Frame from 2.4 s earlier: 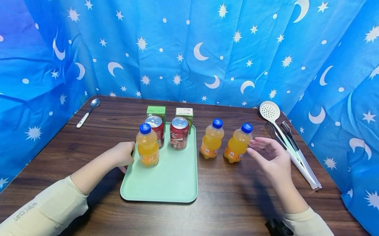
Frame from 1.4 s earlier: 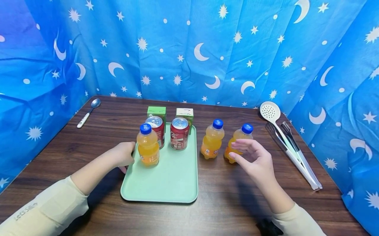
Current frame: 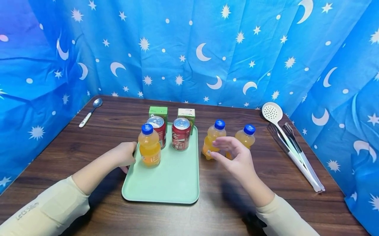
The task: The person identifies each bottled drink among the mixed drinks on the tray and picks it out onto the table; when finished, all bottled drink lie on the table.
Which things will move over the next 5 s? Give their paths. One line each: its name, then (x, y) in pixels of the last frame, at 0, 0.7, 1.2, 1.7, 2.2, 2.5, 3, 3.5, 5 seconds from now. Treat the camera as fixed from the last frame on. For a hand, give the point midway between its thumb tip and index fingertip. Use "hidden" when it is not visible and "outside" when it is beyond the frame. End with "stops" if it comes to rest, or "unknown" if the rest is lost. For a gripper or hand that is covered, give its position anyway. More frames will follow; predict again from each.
right hand: (217, 147) (208, 145) (197, 144) (192, 141) (186, 140) (182, 139) (177, 135) (172, 134) (159, 130)

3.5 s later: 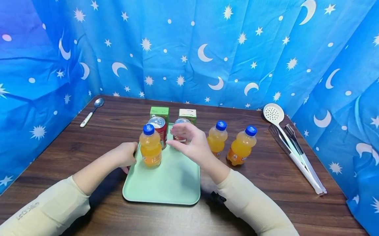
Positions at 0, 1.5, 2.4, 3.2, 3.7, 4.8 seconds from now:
right hand: (173, 134) (160, 130) (155, 133) (150, 138) stops

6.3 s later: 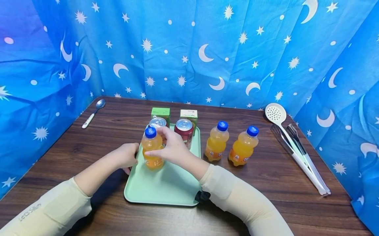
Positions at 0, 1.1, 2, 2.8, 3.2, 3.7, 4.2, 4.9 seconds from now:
orange soda bottle with blue cap: (153, 150) (154, 152) (158, 154) (164, 157) (166, 159) (169, 160) (173, 162) (178, 162)
right hand: (152, 141) (154, 143) (157, 145) (163, 147) (166, 149) (169, 150) (173, 152) (178, 153)

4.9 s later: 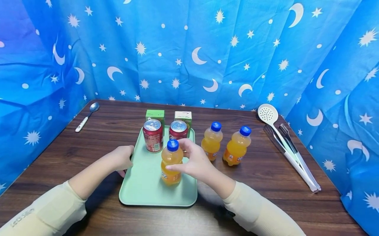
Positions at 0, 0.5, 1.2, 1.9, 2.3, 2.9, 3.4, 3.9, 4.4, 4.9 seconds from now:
orange soda bottle with blue cap: (172, 163) (175, 164) (179, 164) (184, 165) (186, 166) (191, 166) (194, 165) (199, 164) (205, 164) (211, 162)
right hand: (172, 153) (175, 154) (180, 155) (185, 157) (188, 158) (193, 157) (196, 157) (201, 157) (208, 155) (214, 154)

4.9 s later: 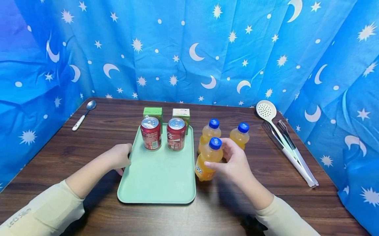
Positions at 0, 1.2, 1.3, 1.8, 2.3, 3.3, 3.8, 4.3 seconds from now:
orange soda bottle with blue cap: (210, 160) (218, 162) stops
left hand: (135, 160) (135, 159) (135, 159) (135, 159) (135, 159) (135, 159) (132, 151) unknown
right hand: (212, 152) (221, 154) (221, 154) (223, 155) (223, 155) (223, 156) (226, 155) unknown

